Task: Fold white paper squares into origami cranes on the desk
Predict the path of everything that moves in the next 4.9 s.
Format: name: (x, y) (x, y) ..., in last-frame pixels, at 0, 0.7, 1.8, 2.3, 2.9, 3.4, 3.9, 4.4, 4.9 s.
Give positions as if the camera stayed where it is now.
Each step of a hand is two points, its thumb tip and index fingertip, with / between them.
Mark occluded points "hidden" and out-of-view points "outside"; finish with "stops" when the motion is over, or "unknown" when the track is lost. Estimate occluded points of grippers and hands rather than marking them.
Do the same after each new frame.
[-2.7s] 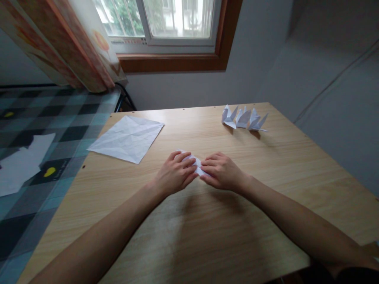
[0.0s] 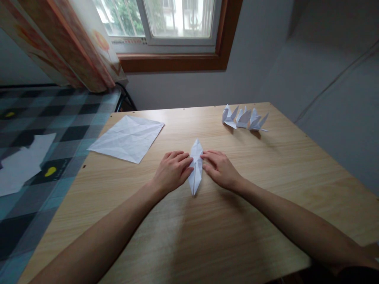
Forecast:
partly folded white paper crane: (196, 167) (197, 164) (199, 157) (199, 159) (198, 159) (193, 154) (192, 157) (195, 163) (198, 168)
left hand: (193, 168)/(194, 162) (193, 165)/(193, 151) (198, 162)/(189, 153) (199, 165)/(198, 168) (197, 161)/(198, 162) (200, 165)/(197, 159) (201, 165)/(197, 160) (201, 164)/(198, 162) (199, 163)/(195, 163)
right hand: (204, 165)/(199, 158) (200, 164)/(198, 164) (201, 161)/(207, 153) (200, 163)/(204, 159) (200, 168)/(196, 163) (201, 167)/(198, 157) (201, 165)/(198, 161) (198, 163)/(202, 162) (200, 161)/(203, 161)

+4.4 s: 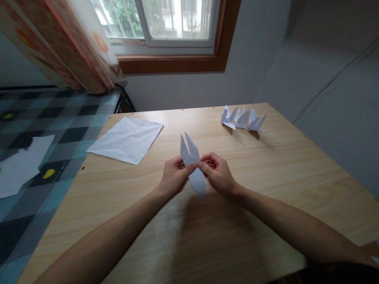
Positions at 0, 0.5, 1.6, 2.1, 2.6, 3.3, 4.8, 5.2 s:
left hand: (199, 166)/(196, 163) (197, 164)/(193, 164) (192, 171)/(194, 161) (197, 166)/(190, 163) (197, 165)/(190, 164) (197, 166)/(192, 163) (195, 163)/(189, 159) (194, 166)/(195, 161)
right hand: (197, 164)/(200, 164) (198, 162)/(202, 162) (205, 168)/(200, 160) (199, 164)/(203, 161) (197, 166)/(196, 161) (195, 170)/(197, 164) stops

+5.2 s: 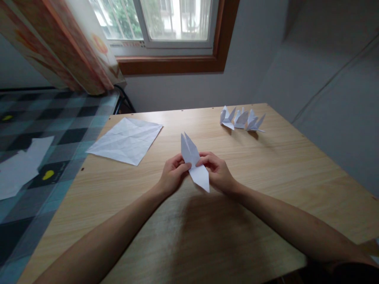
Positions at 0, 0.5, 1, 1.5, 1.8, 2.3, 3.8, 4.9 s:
partly folded white paper crane: (195, 163) (195, 155) (189, 159) (191, 167) (191, 167) (198, 157) (196, 153) (197, 157)
left hand: (193, 166)/(194, 161) (199, 167)/(197, 167) (194, 163)/(192, 165) (189, 157)/(186, 161) (186, 155)/(182, 161) (182, 154)/(179, 158) (197, 167)/(198, 164) (197, 165)/(198, 156)
right hand: (197, 170)/(198, 168) (196, 168)/(200, 159) (196, 169)/(203, 177) (195, 177)/(198, 182) (194, 179)/(197, 181) (199, 168)/(203, 172) (200, 166)/(202, 165) (201, 167)/(205, 156)

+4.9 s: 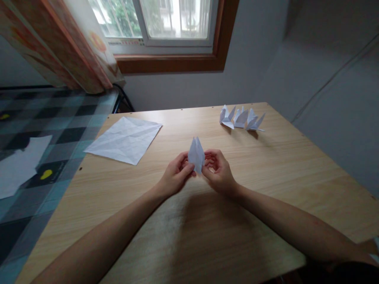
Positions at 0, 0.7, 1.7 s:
partly folded white paper crane: (196, 156) (201, 162) (200, 162)
right hand: (200, 167)/(204, 156) (204, 163)/(210, 144) (204, 161)/(208, 145)

